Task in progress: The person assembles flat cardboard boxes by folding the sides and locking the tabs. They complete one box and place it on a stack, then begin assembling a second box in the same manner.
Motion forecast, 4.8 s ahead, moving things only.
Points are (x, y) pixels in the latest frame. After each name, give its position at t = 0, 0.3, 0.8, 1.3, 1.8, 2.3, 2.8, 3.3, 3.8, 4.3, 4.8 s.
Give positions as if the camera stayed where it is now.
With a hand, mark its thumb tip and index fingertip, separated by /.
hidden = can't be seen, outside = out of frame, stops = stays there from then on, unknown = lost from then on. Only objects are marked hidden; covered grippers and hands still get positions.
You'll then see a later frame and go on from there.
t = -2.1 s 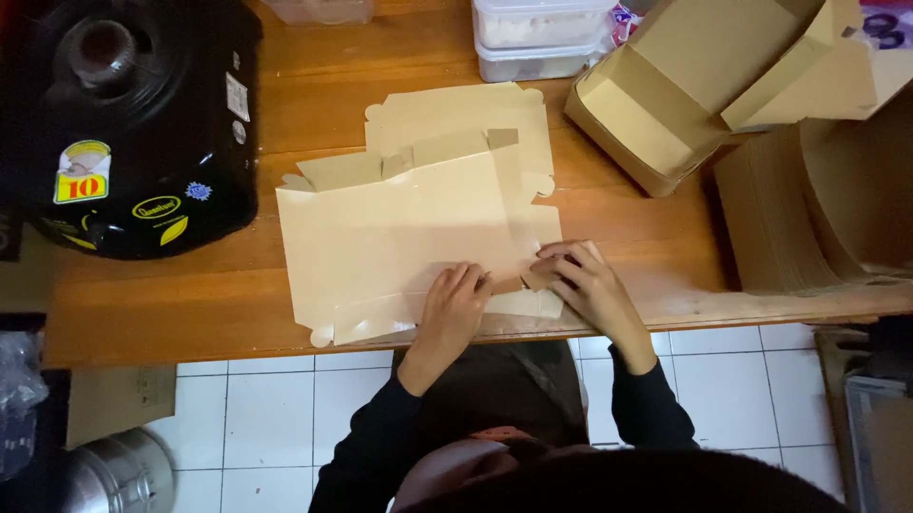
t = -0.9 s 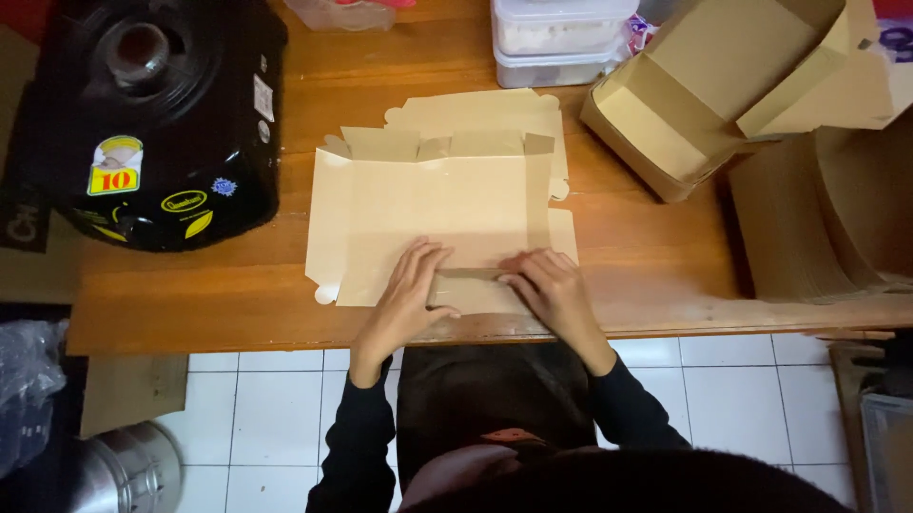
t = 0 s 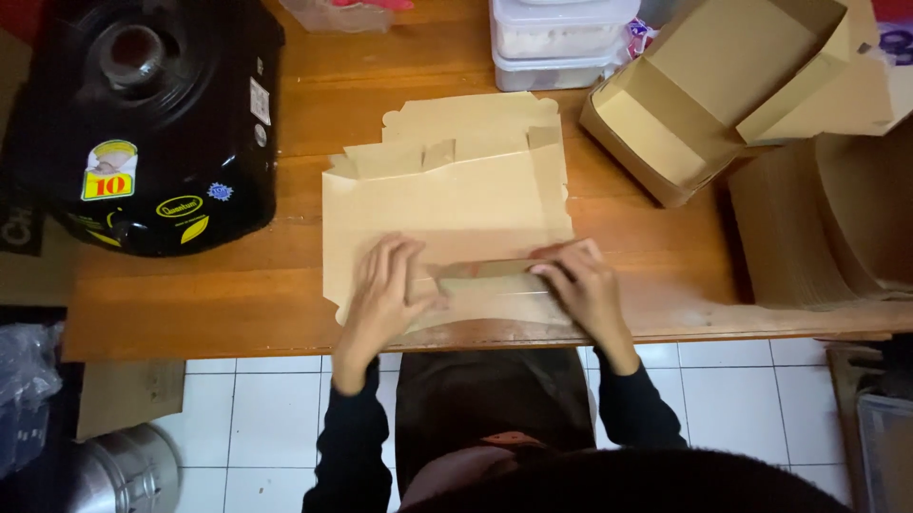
brown cardboard folding box: (448, 217) (471, 224) (475, 217) (479, 227) (480, 226) (477, 226) (467, 208) (445, 172) (363, 148) (394, 228) (397, 224)
left hand: (439, 306)/(424, 245) (428, 316)/(432, 300) (437, 271)/(413, 243) (378, 336)/(381, 298) (384, 289)/(368, 297) (381, 294)/(368, 303) (445, 333)/(411, 283) (416, 297)/(411, 288) (427, 293)/(432, 282) (459, 298)/(465, 288) (466, 285)/(462, 308)
right hand: (536, 267)/(542, 268) (560, 269)/(567, 267) (553, 271)/(571, 241) (440, 301)/(447, 292) (449, 303)/(448, 296) (444, 310)/(455, 313) (447, 285)/(448, 290) (415, 367)/(412, 343) (456, 330)/(469, 327) (486, 296)/(504, 305) (477, 294)/(495, 301)

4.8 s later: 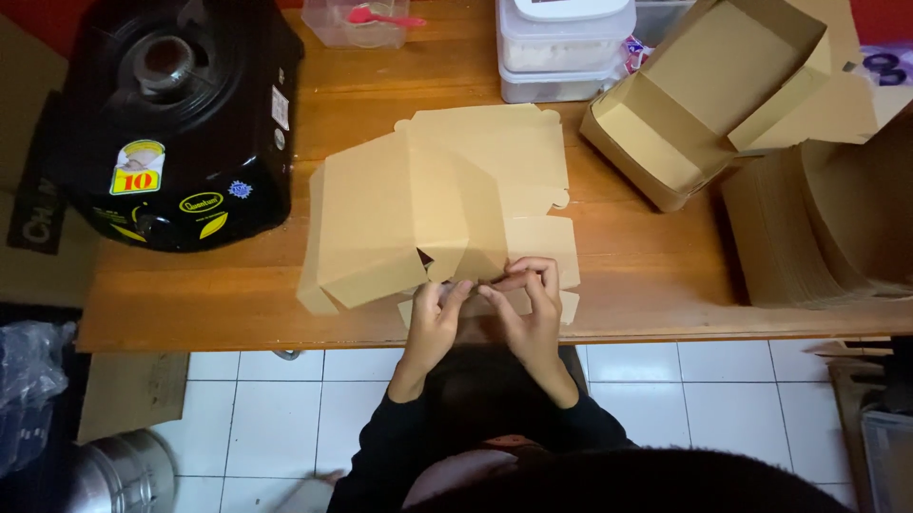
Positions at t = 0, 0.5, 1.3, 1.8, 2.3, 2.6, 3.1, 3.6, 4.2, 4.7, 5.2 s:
brown cardboard folding box: (408, 217) (407, 202) (407, 199) (411, 195) (413, 192) (414, 191) (423, 153) (407, 216) (425, 226) (434, 216) (439, 217)
left hand: (472, 277)/(468, 300) (456, 281)/(445, 244) (445, 276)/(440, 243) (449, 275)/(441, 239) (448, 272)/(439, 238) (455, 269)/(454, 241) (469, 285)/(485, 281) (456, 296)/(458, 296) (468, 289)/(473, 273) (475, 281)/(472, 249) (470, 295)/(479, 273)
right hand: (483, 283)/(500, 290) (482, 287)/(495, 279) (477, 280)/(484, 279) (477, 276)/(486, 276) (473, 274)/(482, 274) (473, 268)/(494, 261) (493, 283)/(511, 227) (506, 276)/(504, 243) (498, 273)/(507, 240) (489, 267)/(503, 245) (500, 265)/(511, 238)

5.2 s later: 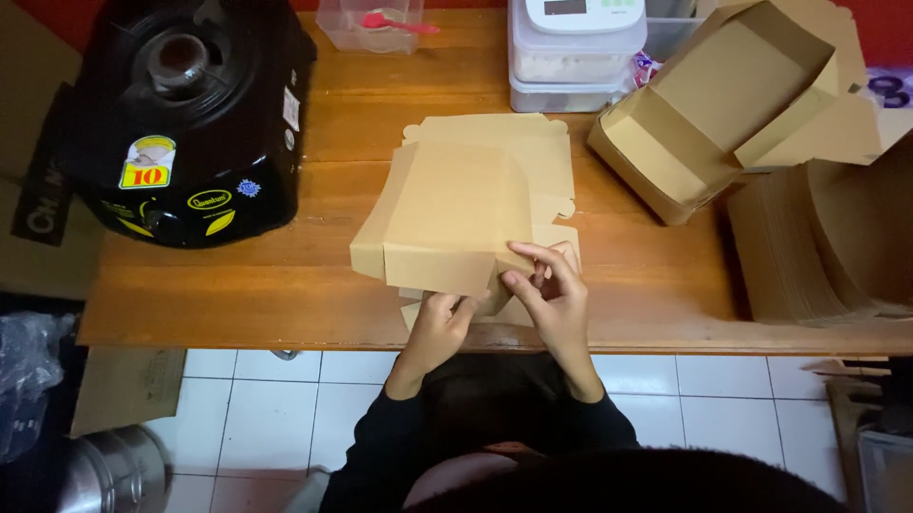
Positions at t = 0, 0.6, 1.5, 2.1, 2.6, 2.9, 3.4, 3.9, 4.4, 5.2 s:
brown cardboard folding box: (448, 221) (447, 229) (418, 245) (426, 231) (441, 228) (445, 229) (444, 230) (446, 231) (442, 223) (444, 220)
left hand: (475, 300)/(485, 278) (492, 291)/(490, 257) (480, 316)/(489, 299) (453, 277)/(476, 265) (486, 273)/(493, 251) (481, 269)/(481, 252) (478, 271)/(479, 256) (482, 274)/(483, 250) (464, 268)/(457, 260) (438, 250)/(426, 246)
right hand: (508, 270)/(520, 244) (509, 275)/(511, 254) (491, 259)/(514, 205) (544, 277)/(521, 247) (507, 269)/(534, 233) (505, 257)/(555, 222) (499, 263)/(539, 233) (497, 259)/(530, 239) (457, 300)/(513, 262) (480, 305)/(475, 278)

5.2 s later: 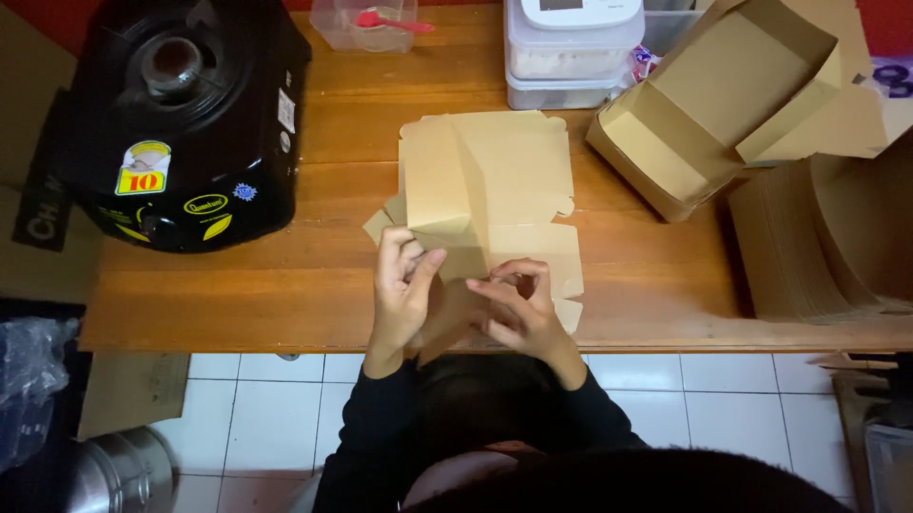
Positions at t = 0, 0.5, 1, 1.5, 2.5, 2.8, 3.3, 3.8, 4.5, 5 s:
brown cardboard folding box: (439, 221) (456, 203) (471, 188) (477, 192) (470, 243) (468, 244) (469, 242) (422, 197) (434, 205) (444, 198)
left hand: (434, 252)/(422, 248) (454, 281)/(436, 256) (469, 278)/(451, 251) (460, 279)/(446, 258) (514, 345)/(505, 293) (514, 375)/(494, 330) (473, 334)/(457, 348) (477, 266)/(469, 277) (476, 276)/(458, 284) (479, 269)/(478, 271)
right hand: (478, 306)/(471, 280) (498, 285)/(511, 283) (496, 269)/(512, 279) (488, 282)/(509, 281) (523, 245)/(546, 226) (551, 261)/(580, 240) (510, 318)/(529, 340) (487, 277)/(498, 273) (497, 271)/(502, 273) (486, 272)/(496, 276)

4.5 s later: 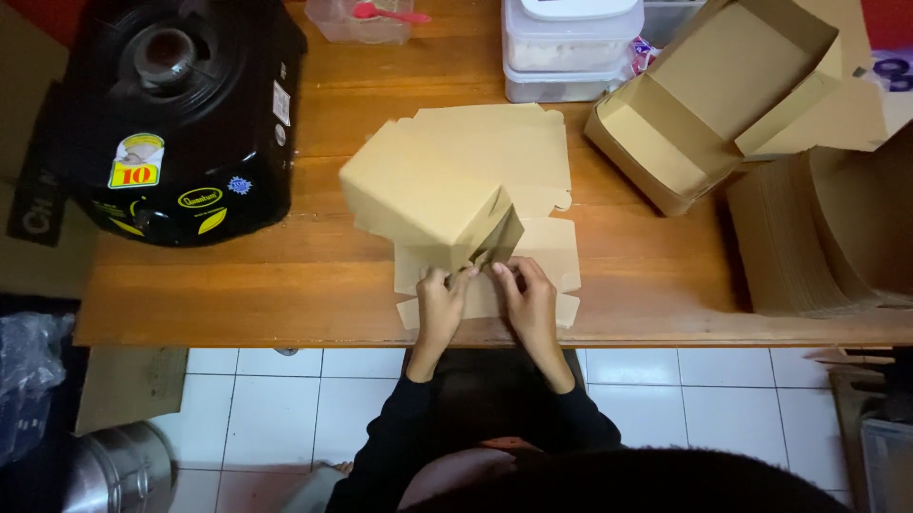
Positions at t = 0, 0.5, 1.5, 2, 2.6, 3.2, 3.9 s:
brown cardboard folding box: (431, 200) (441, 193) (447, 186) (459, 170) (463, 171) (468, 170) (471, 173)
left hand: (473, 271)/(455, 279) (476, 264)/(476, 266) (473, 266)/(475, 266) (473, 267)/(479, 256) (469, 265)/(480, 254) (469, 264)/(484, 250) (472, 271)/(471, 271)
right hand: (495, 266)/(500, 268) (484, 267)/(494, 271) (479, 271)/(489, 274) (480, 263)/(489, 263) (477, 275)/(480, 265) (477, 270)/(476, 263) (476, 268)/(473, 259)

